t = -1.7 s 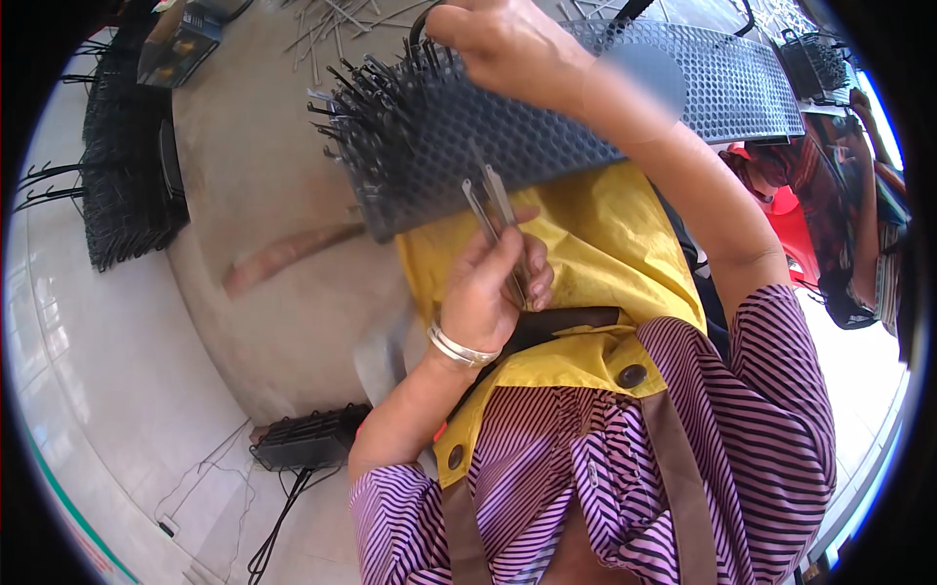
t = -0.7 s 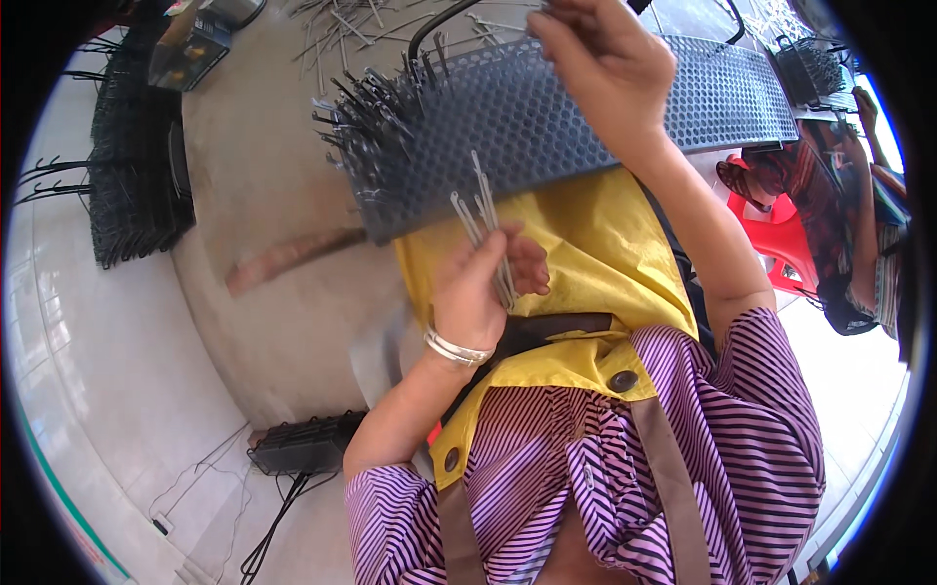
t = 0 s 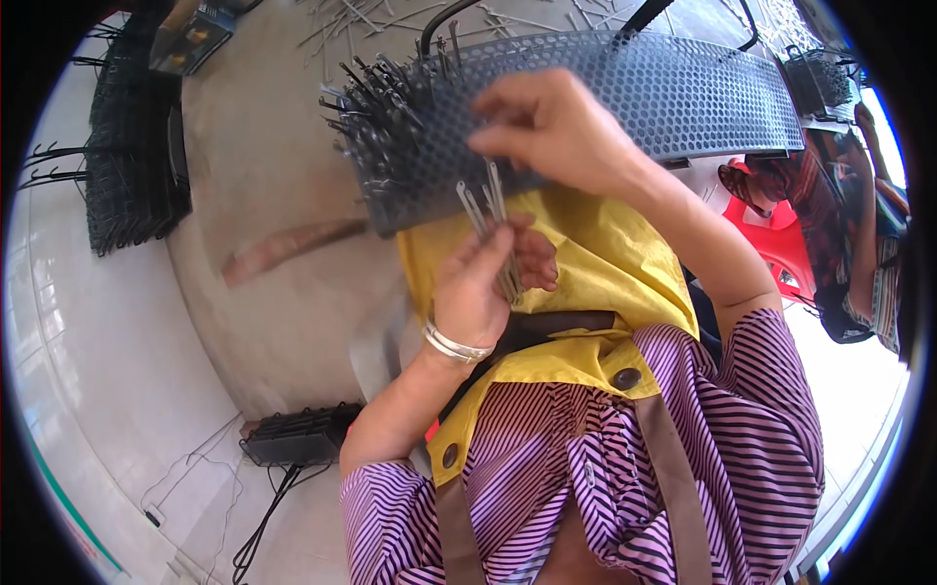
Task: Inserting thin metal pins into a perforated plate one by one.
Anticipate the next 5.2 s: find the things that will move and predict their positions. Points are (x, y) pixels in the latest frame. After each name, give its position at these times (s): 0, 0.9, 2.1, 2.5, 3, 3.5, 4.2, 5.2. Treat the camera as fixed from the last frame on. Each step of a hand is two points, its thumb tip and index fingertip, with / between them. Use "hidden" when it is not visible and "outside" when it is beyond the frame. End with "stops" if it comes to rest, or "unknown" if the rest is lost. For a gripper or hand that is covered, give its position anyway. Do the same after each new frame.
thin metal pin: hidden hidden (483, 60) (456, 50) (457, 50) (451, 51) hidden hidden
right hand: (481, 136)/(477, 121) (461, 51)/(447, 49) (524, 15)/(530, 10) (477, 24)/(486, 15) (491, 49)/(495, 43) (476, 55)/(480, 48) (455, 67)/(468, 58) (462, 41)/(468, 34)

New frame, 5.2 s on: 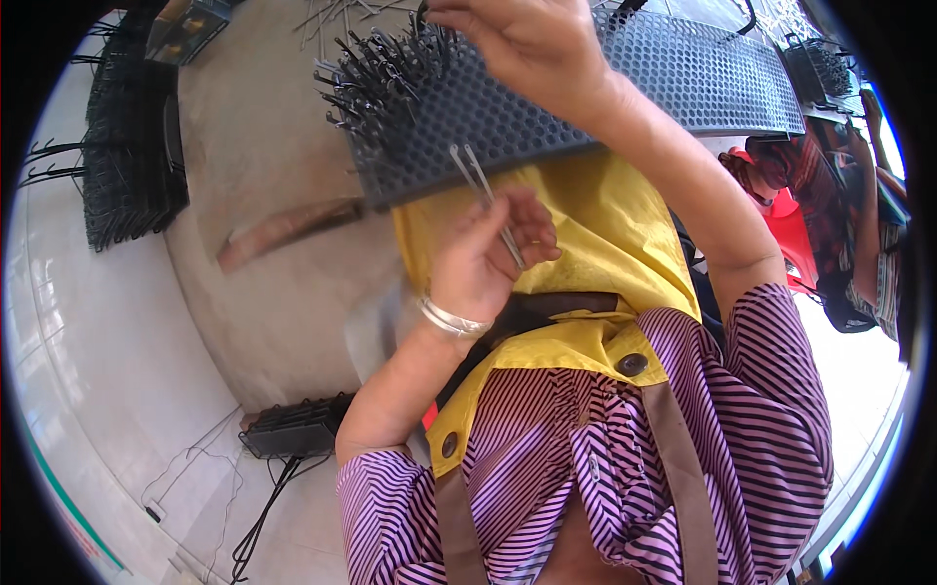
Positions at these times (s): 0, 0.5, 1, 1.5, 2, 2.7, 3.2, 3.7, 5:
thin metal pin: hidden hidden hidden (491, 176) (463, 49) (444, 52) hidden hidden hidden
right hand: (457, 12)/(462, 3) (436, 55)/(436, 45) (425, 44)/(422, 34) (483, 157)/(475, 138) (490, 2)/outside (441, 4)/outside (415, 51)/(412, 41) (419, 28)/(428, 14) (493, 89)/(493, 74)

